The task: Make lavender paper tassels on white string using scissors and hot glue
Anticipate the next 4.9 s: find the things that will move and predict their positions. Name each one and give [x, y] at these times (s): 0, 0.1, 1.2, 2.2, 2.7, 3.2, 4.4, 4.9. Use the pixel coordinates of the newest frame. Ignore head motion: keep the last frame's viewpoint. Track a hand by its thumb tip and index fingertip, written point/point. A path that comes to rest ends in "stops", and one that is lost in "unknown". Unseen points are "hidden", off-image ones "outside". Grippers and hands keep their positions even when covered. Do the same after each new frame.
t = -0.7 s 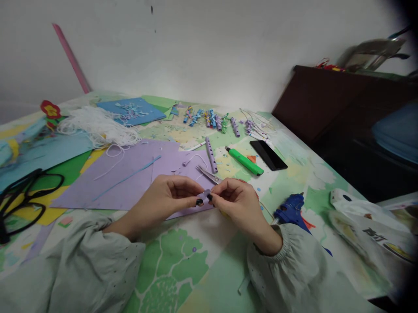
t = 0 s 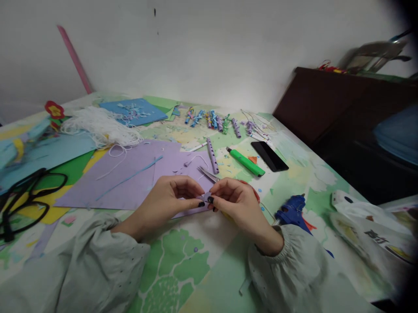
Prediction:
white string with lavender tassel: [196, 157] [196, 157] [196, 157] [196, 157] hidden hidden [184, 201] [177, 227]
lavender paper flower cutout: [205, 199] [205, 199] [207, 198] [192, 238] [194, 244] [191, 240] stops
lavender paper flower cutout: [207, 197] [207, 197] [208, 196] [192, 240] [198, 247] [195, 244] stops
left hand: [207, 202]/[204, 197] [208, 202]/[205, 197] [211, 203]/[208, 197] [189, 252]/[185, 250] [189, 262]/[186, 243] [184, 246]/[186, 228] [188, 206]/[186, 200] [181, 198]/[177, 189]
right hand: [209, 201]/[212, 193] [209, 201]/[210, 193] [210, 197]/[212, 192] [208, 201]/[211, 204] [208, 189]/[205, 185] [184, 167]/[186, 159] [194, 187]/[188, 188] [190, 212]/[187, 209]

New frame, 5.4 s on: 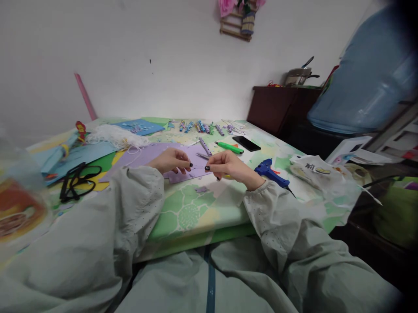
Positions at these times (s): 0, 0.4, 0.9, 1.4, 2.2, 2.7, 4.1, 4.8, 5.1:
blue hot glue gun: [270, 172] [270, 172] [270, 172] [270, 172] [270, 172] [270, 172] [270, 172] [275, 161] [279, 158]
white string with lavender tassel: [199, 168] [200, 182] [202, 174] [205, 171] [217, 179] stops
lavender paper flower cutout: [201, 190] [201, 190] [201, 190] [201, 190] [201, 190] [201, 188] [211, 176] [213, 185] [213, 186]
lavender paper flower cutout: [204, 190] [204, 190] [204, 190] [204, 190] [204, 190] [204, 188] [213, 178] [221, 190] [221, 190]
left hand: [194, 167]/[190, 166] [191, 175]/[189, 173] [202, 167]/[199, 165] [195, 155]/[195, 156] [198, 181]/[195, 175] [199, 192]/[197, 188] [215, 182]/[213, 183] [216, 183]/[217, 188] [216, 187]/[213, 183]
right hand: [205, 169]/[207, 172] [212, 193]/[213, 195] [212, 172]/[214, 174] [213, 174]/[216, 175] [220, 164]/[225, 168] [219, 166]/[222, 170] [273, 177]/[281, 174] [275, 168]/[277, 162] [272, 164]/[272, 163]

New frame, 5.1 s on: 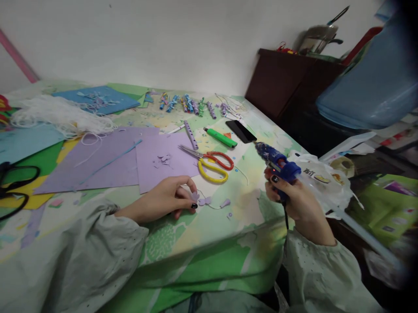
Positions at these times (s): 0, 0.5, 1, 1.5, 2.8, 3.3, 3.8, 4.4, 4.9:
blue hot glue gun: [278, 165] [236, 200] [227, 209] [226, 210] [226, 213] [226, 214] [226, 214] [225, 218] [290, 185]
lavender paper flower cutout: [194, 197] [189, 206] [186, 209] [187, 212] [188, 211] [189, 212] stops
left hand: [197, 203]/[195, 196] [191, 214]/[195, 195] [181, 213]/[193, 202] [187, 214]/[191, 207] [187, 213]/[190, 207] [187, 214]/[190, 207] [185, 214]/[190, 207] [185, 214]/[190, 209] [186, 213]/[191, 206]
right hand: [269, 178]/[269, 174] [237, 207]/[235, 215] [225, 219]/[229, 231] [224, 221]/[226, 231] [224, 223]/[227, 233] [223, 222]/[227, 234] [222, 222]/[232, 237] [227, 228]/[224, 235] [275, 193]/[284, 190]

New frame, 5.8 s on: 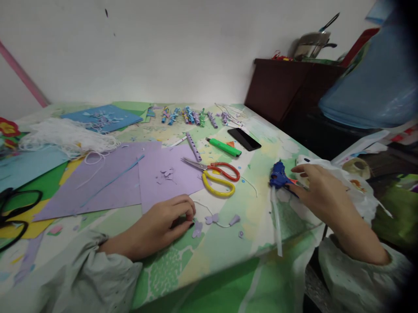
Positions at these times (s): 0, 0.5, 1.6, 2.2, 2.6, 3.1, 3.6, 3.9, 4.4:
white string with lavender tassel: [212, 215] [209, 210] [212, 209] [203, 209] [194, 227] [193, 228] [202, 228] stops
left hand: [187, 219]/[189, 225] [181, 213]/[181, 217] [202, 201]/[203, 206] [182, 203]/[185, 206] [176, 224]/[172, 231] [176, 231]/[174, 229] [187, 229]/[192, 232] [186, 230]/[195, 231] [185, 234]/[195, 233]
right hand: [288, 182]/[289, 173] [225, 220]/[224, 221] [229, 213]/[226, 214] [218, 224]/[221, 217] [207, 230]/[202, 231] [213, 228]/[204, 231] [218, 224]/[209, 226] [217, 222]/[207, 225] [218, 224]/[210, 227]

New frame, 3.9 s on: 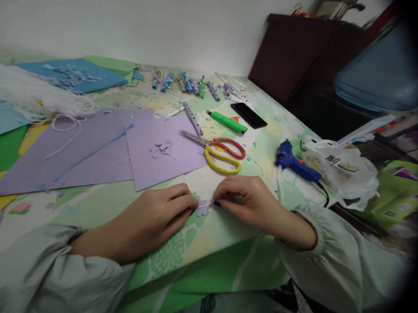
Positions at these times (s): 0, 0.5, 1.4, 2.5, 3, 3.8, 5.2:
lavender paper flower cutout: hidden hidden [221, 203] [201, 209] [202, 207] [201, 206] [209, 205]
left hand: [190, 209]/[199, 210] [189, 214]/[199, 213] [188, 212]/[200, 210] [187, 211]/[196, 216] [188, 216]/[199, 217] [186, 217]/[201, 216] [192, 219]/[204, 216]
right hand: [223, 201]/[213, 204] [224, 203]/[216, 206] [234, 195]/[223, 201] [206, 202]/[203, 205] [206, 201]/[204, 202] [208, 196]/[205, 200] [217, 211]/[216, 214]

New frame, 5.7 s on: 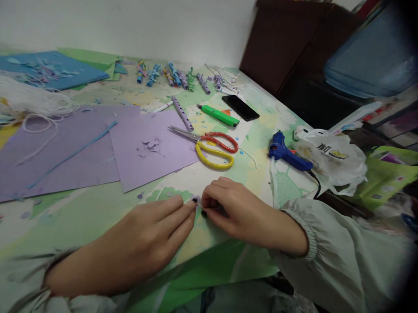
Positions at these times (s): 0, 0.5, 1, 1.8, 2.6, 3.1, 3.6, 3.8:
white string with lavender tassel: [199, 206] [186, 204] [181, 185] [170, 162] [172, 167] [169, 166] [162, 158] [159, 158]
lavender paper flower cutout: [198, 203] [193, 201] [187, 185] [174, 158] [174, 164] [174, 164] [171, 156] [168, 155]
lavender paper flower cutout: [198, 201] [194, 199] [189, 183] [176, 157] [176, 165] [176, 165] [173, 156] [170, 155]
left hand: [184, 226]/[194, 218] [183, 209]/[186, 200] unknown
right hand: [209, 209]/[208, 212] [199, 204]/[197, 198] [192, 182]/[193, 181] [180, 158]/[180, 156] [183, 162]/[177, 166] [180, 168]/[180, 170] [179, 161]/[180, 156] [177, 164]/[174, 163]

